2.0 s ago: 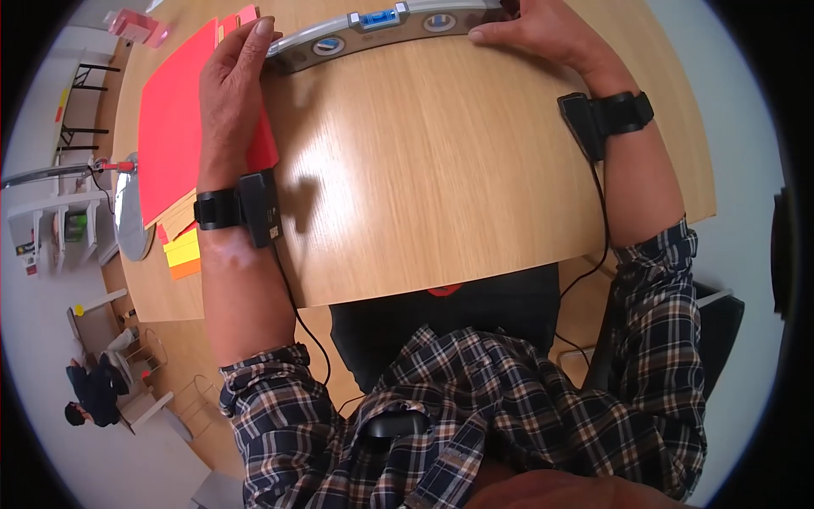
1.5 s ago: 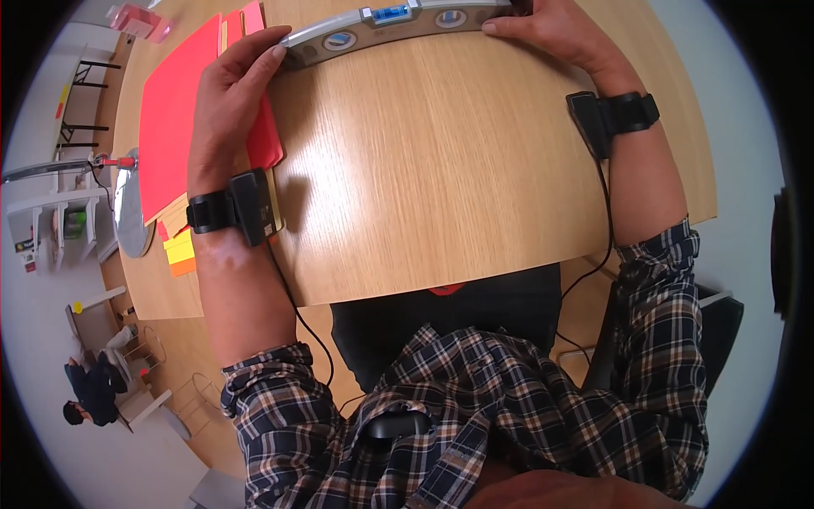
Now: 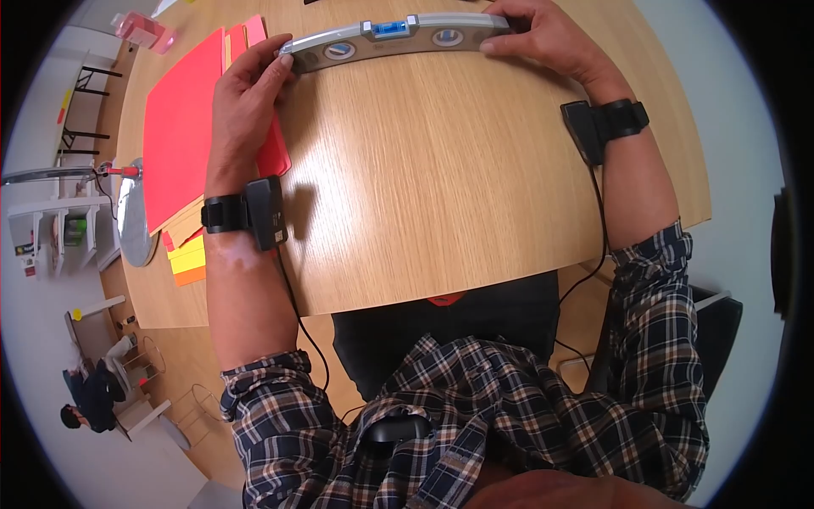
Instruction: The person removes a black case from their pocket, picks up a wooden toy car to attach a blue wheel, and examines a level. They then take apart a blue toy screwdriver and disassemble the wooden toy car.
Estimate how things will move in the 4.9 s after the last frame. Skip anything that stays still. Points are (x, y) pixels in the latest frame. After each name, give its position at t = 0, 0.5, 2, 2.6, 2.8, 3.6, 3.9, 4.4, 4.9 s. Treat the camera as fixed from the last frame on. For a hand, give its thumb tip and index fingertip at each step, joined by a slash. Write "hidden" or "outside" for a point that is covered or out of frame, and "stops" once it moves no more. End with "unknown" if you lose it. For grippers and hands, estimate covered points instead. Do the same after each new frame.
silver spirit level: (392, 37) (390, 36) (398, 33) (413, 57) (428, 72) (448, 93) (458, 97) stops
left hand: (288, 59)/(292, 41) (285, 55)/(284, 37) (321, 80)/(304, 34) (341, 96)/(323, 54) (350, 102)/(340, 76) (345, 106)/(348, 108) (343, 98)/(347, 121) (338, 92)/(343, 135) (323, 91)/(335, 140)
right hand: (484, 49)/(481, 29) (482, 50)/(482, 32) (479, 21)/(471, 17) (490, 78)/(480, 32) (501, 93)/(493, 53) (542, 90)/(529, 106) (550, 68)/(527, 76) (554, 67)/(529, 73) (557, 62)/(526, 69)

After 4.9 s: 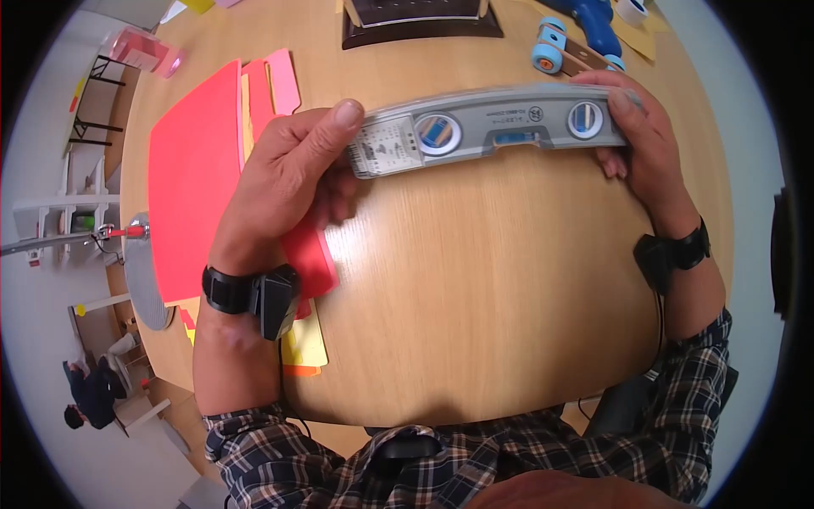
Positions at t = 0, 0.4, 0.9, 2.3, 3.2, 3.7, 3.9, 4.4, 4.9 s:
silver spirit level: (511, 123) (541, 173) (542, 145) (445, 77) (447, 84) stops
left hand: (346, 100)/(358, 160) (443, 145)/(480, 196) (473, 147)/(519, 175) (454, 128)/(475, 109) (448, 130)/(472, 104) (449, 137)/(470, 104) (448, 137)/(470, 104) (451, 141)/(469, 106) (458, 148)/(467, 104)
right hand: (613, 85)/(575, 89) (626, 84)/(594, 101) (642, 77)/(582, 63) (528, 235)/(517, 180) (527, 231)/(520, 180) (529, 233)/(521, 179) stops

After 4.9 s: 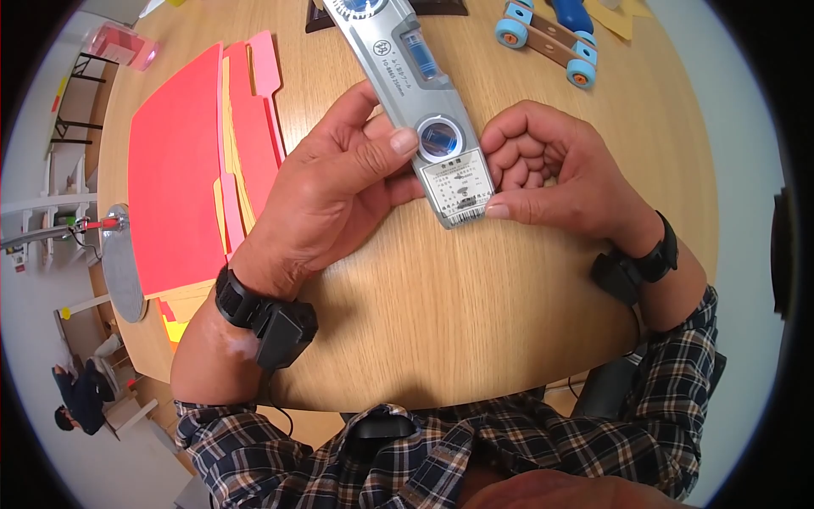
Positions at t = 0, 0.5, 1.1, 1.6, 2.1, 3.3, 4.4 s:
silver spirit level: (402, 62) (401, 62) (398, 62) (397, 62) (387, 64) (368, 93) (418, 43)
left hand: (410, 121)/(426, 82) (418, 140)/(421, 76) (435, 165)/(421, 78) (420, 148)/(422, 84) (393, 108)/(416, 80) (235, 40)/(306, 29) (242, 39)/(286, 17)
right hand: (495, 214)/(483, 153) (492, 210)/(482, 154) (485, 189)/(481, 151) (485, 186)/(480, 152) (484, 186)/(478, 150) (492, 185)/(473, 148) (543, 56)/(532, 44)

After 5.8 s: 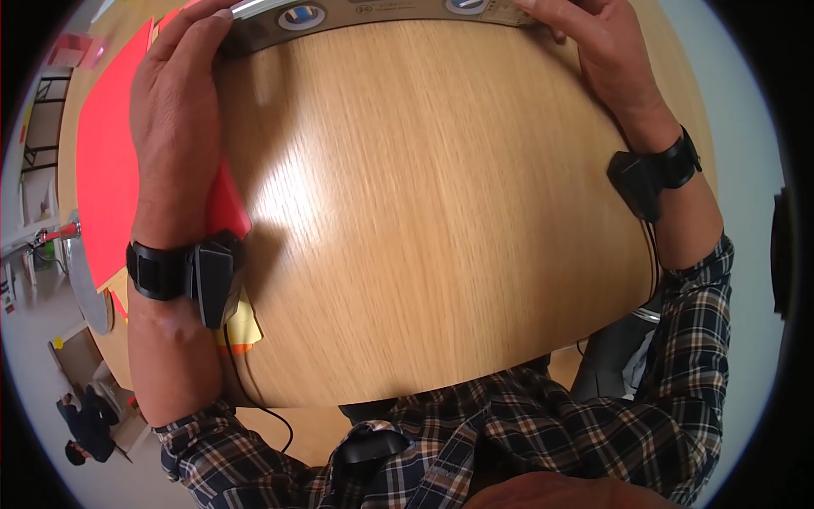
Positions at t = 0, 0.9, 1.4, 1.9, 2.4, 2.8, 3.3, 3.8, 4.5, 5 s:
silver spirit level: (384, 6) (384, 5) (381, 3) outside outside outside outside outside outside outside
left hand: (204, 39)/(230, 7) (214, 22)/outside (217, 7)/outside (213, 6)/outside (223, 16)/outside (236, 18)/outside (248, 20)/outside (262, 19)/outside (247, 7)/outside (292, 37)/outside

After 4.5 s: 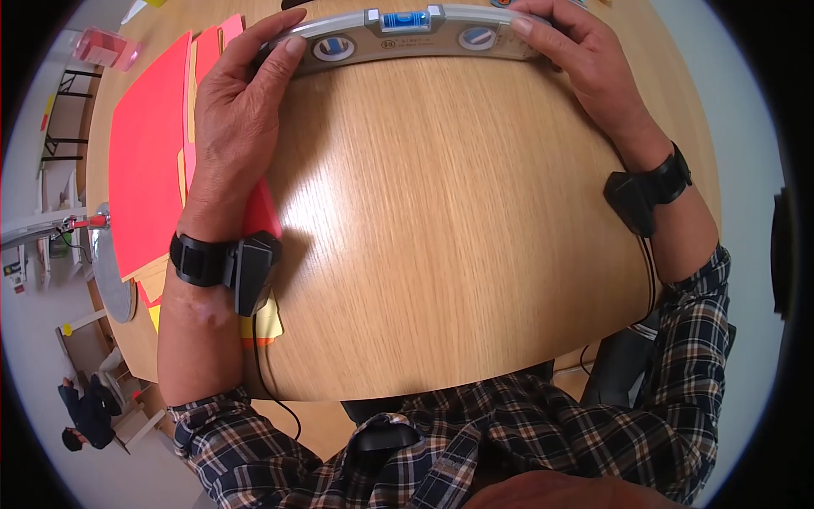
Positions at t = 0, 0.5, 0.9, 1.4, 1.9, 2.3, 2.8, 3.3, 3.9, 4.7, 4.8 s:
left hand: (296, 43)/(301, 17) (333, 73)/(322, 6) (331, 65)/(326, 12) (325, 53)/(320, 15) (329, 60)/(325, 15) (327, 63)/(326, 31) (322, 61)/(308, 41) (322, 64)/(314, 31) (322, 65)/(334, 25) (331, 68)/(309, 26) (344, 68)/(327, 8)

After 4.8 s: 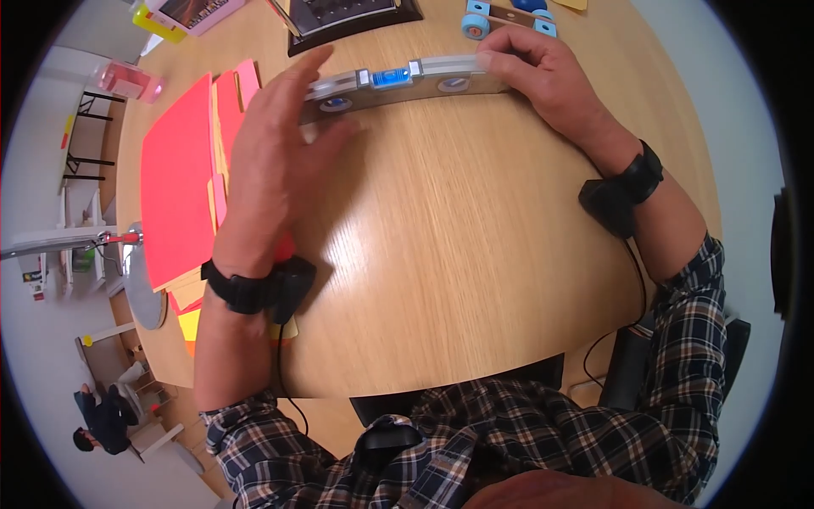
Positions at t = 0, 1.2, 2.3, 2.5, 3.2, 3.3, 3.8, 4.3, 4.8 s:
silver spirit level: (393, 85) (198, 42) (216, 42) stops
wooden toy car with blue wheels: (510, 19) (510, 19) (510, 19) (510, 19) (510, 19) (510, 19) (510, 19) (488, 14) (433, 61)
left hand: (347, 120)/(329, 70) (187, 65)/(174, 68) (204, 56)/(194, 52) (204, 55)/(191, 49) (429, 170)/(428, 114) (424, 150)/(418, 105) (409, 112)/(409, 87) (406, 84)/(408, 65) (441, 112)/(410, 42)
right hand: (484, 61)/(482, 67) (468, 37)/(478, 57) (464, 51)/(475, 62) (464, 51)/(476, 63) (460, 48)/(468, 54) (460, 45)/(466, 51) (513, 9)/outside (512, 28)/(513, 9) (468, 58)/(459, 37)

